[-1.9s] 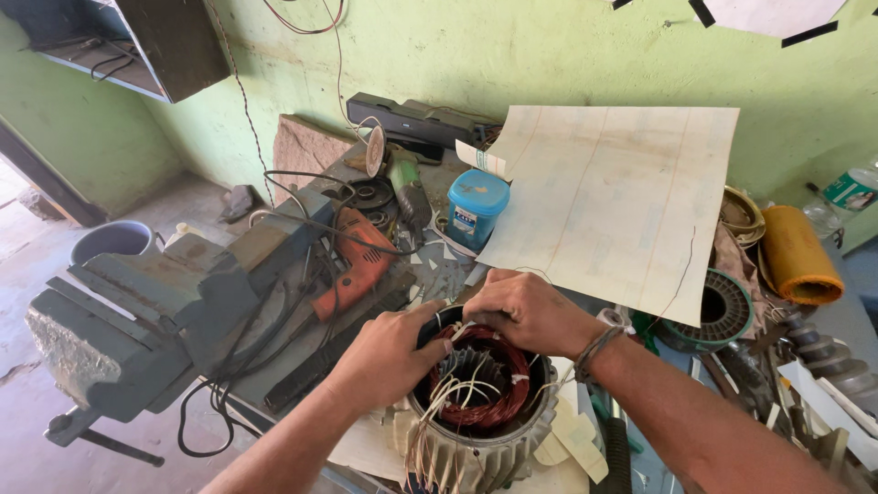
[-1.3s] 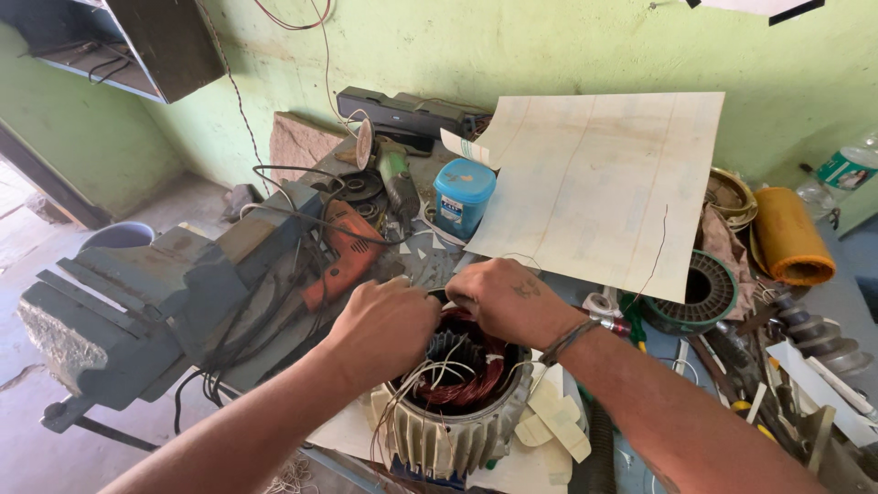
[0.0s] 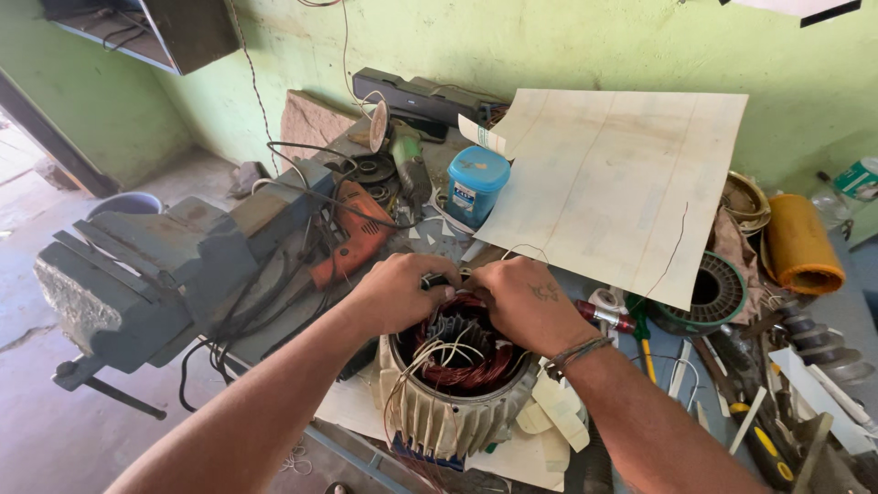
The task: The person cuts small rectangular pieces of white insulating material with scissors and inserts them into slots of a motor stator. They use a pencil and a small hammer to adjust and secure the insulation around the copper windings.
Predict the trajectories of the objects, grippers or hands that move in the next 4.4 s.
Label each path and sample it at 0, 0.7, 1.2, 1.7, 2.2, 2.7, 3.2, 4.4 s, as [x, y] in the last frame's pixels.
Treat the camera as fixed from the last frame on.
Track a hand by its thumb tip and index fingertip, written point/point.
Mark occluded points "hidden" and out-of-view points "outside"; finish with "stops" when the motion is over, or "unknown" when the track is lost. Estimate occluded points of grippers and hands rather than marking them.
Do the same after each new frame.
left hand: [450, 295]/[456, 283] [494, 297]/[500, 289] [509, 301]/[512, 295] [523, 309]/[523, 301] [504, 317]/[504, 309] [492, 328]/[504, 294] [455, 325]/[512, 296] [263, 310]/[274, 270]
right hand: [485, 295]/[471, 287] [526, 314]/[516, 293] [529, 320]/[524, 298] [536, 328]/[532, 315] [540, 337]/[523, 313] [628, 360]/[628, 342] [583, 419]/[594, 404] [609, 407]/[605, 393]

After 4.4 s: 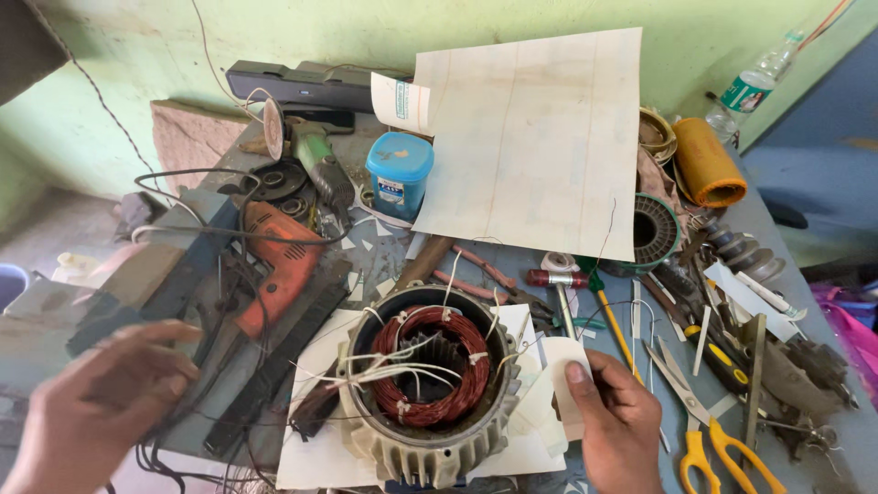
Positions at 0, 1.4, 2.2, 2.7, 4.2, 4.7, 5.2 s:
small white insulation paper piece: [565, 377] [531, 349] [520, 351] [514, 348] [523, 350] [516, 340] [510, 331]
left hand: [179, 383]/[179, 333] [497, 343]/[526, 276] [500, 340]/[527, 262] [501, 339]/[526, 259] [493, 347]/[502, 335] [485, 343]/[515, 323] [480, 322]/[492, 313]
right hand: [571, 370]/[564, 356] [543, 354]/[543, 337] [545, 361]/[527, 337] [544, 356]/[525, 340] [536, 381]/[535, 350] [549, 369]/[549, 357] [529, 351]/[538, 354]

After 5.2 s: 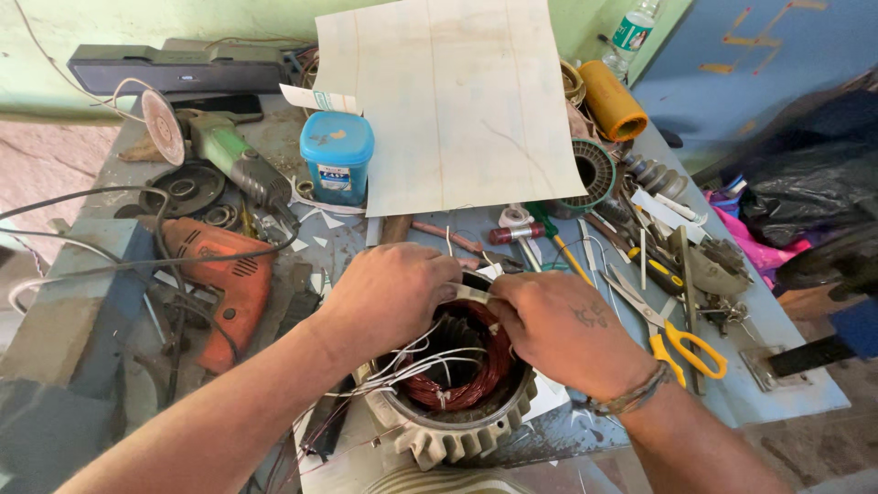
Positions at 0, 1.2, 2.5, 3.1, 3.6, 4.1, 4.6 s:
small white insulation paper piece: [473, 294] [476, 305] [476, 312] [471, 300] [480, 298] [483, 302] [473, 301]
left hand: [443, 291]/[452, 280] [463, 301]/[479, 274] [469, 304]/[483, 280] [465, 293]/[479, 267] [457, 307]/[447, 292] [451, 312]/[452, 301] [440, 314]/[441, 304]
right hand: [497, 308]/[504, 308] [488, 316]/[491, 308] [506, 318]/[485, 306] [498, 309]/[489, 299] [502, 308]/[498, 296] [499, 308]/[493, 301] [494, 311]/[481, 302]

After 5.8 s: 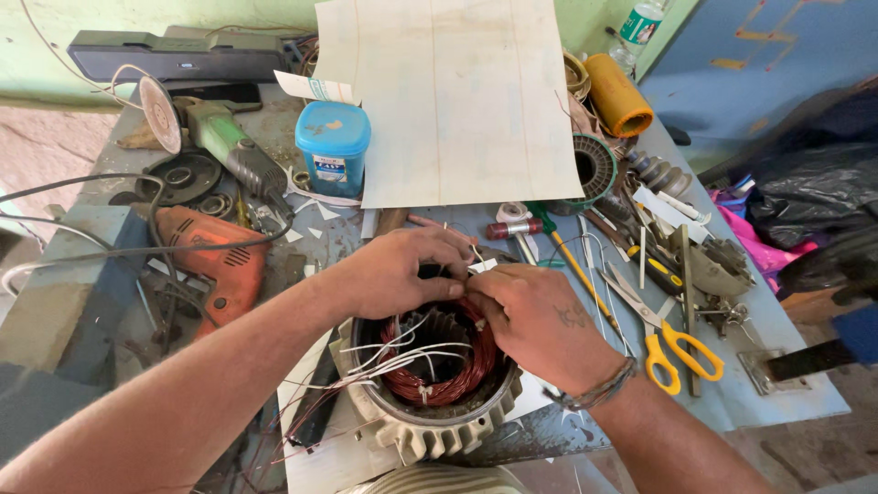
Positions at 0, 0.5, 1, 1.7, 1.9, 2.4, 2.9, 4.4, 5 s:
small white insulation paper piece: [468, 290] [492, 300] [533, 313] [563, 343] [567, 343] [564, 340] [538, 328] [496, 335] [489, 336]
green-handled screwdriver with yellow shaft: [567, 257] [567, 257] [567, 257] [567, 257] [567, 257] [567, 257] [567, 257] [565, 250] [666, 300]
left hand: [461, 295]/[465, 285] [475, 297]/[481, 284] [515, 310]/[535, 304] [553, 328]/[561, 321] [555, 333]/[560, 326] [545, 337]/[556, 330] [521, 324]/[521, 319] [474, 318]/[477, 309] [463, 316]/[466, 310]
right hand: [481, 300]/[475, 293] [502, 311]/[497, 293] [540, 330]/[552, 336] [566, 357]/[590, 373] [568, 349]/[583, 353] [562, 350]/[570, 351] [540, 346]/[543, 319] [571, 268]/[584, 265] [683, 341]/[691, 331]

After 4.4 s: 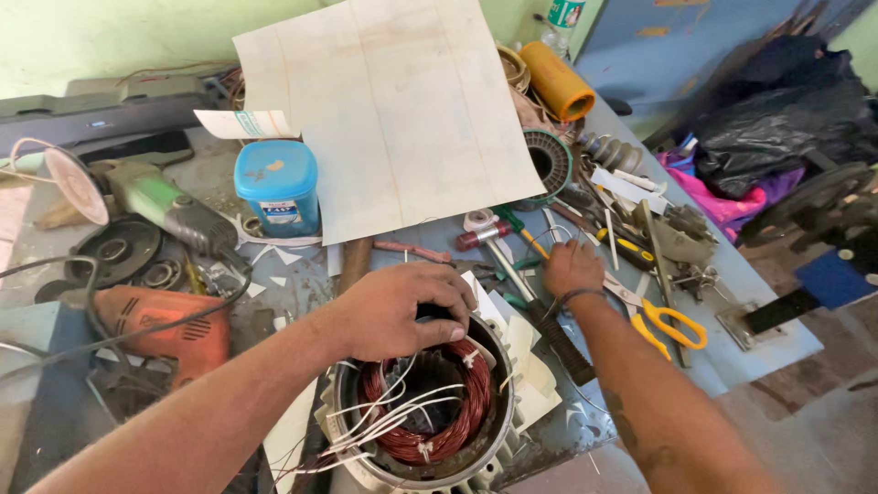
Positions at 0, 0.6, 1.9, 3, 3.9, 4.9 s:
small white insulation paper piece: [481, 351] [474, 353] [491, 356] [498, 344] [495, 349] [464, 375]
green-handled screwdriver with yellow shaft: [532, 240] [636, 274] [681, 253] [623, 211] [614, 233] [532, 286]
left hand: [456, 339]/[458, 329] [444, 338]/[447, 331] [465, 338]/[460, 321] [477, 330]/[464, 315] [470, 330]/[486, 301] [444, 365]/[454, 356]
right hand: [542, 258]/[554, 252] [659, 311]/[664, 300] [727, 251]/[632, 292] [655, 199]/[598, 258] [538, 271]/[522, 313] [508, 379]/[508, 360]

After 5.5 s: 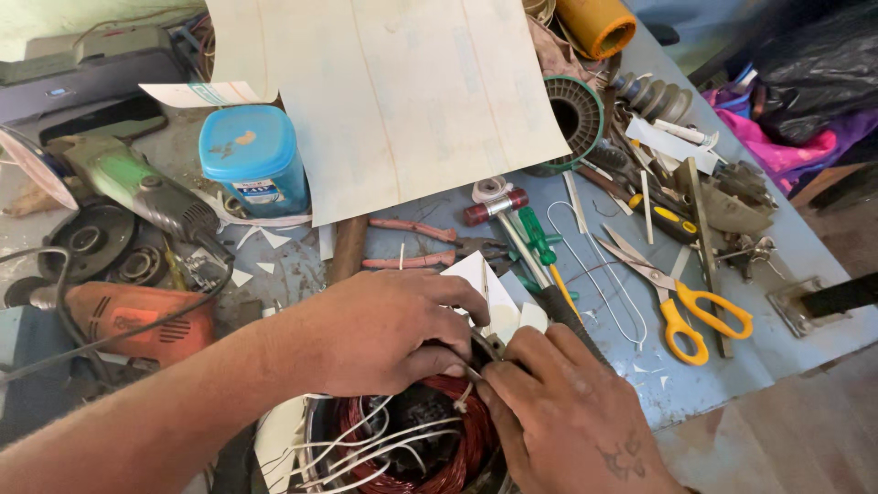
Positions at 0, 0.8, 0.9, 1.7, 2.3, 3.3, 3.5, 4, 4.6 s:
small white insulation paper piece: [472, 372] [543, 360] [537, 353] [501, 344] [513, 343] [506, 340] [520, 342] [522, 336] [555, 340]
left hand: [449, 374]/[450, 371] [518, 351]/[524, 342] [518, 349]/[523, 334] [484, 342]/[485, 321] [498, 341]/[511, 320] [478, 355]/[486, 282] [501, 345]/[510, 329] [509, 329]/[512, 322] [532, 331]/[547, 332]
right hand: [501, 402]/[503, 384] [555, 396]/[593, 415] [535, 371]/[562, 375] [521, 367]/[507, 343] [534, 376]/[515, 350] [508, 369]/[514, 298] [541, 347]/[539, 321] [538, 353]/[530, 335] [603, 378]/[586, 365]

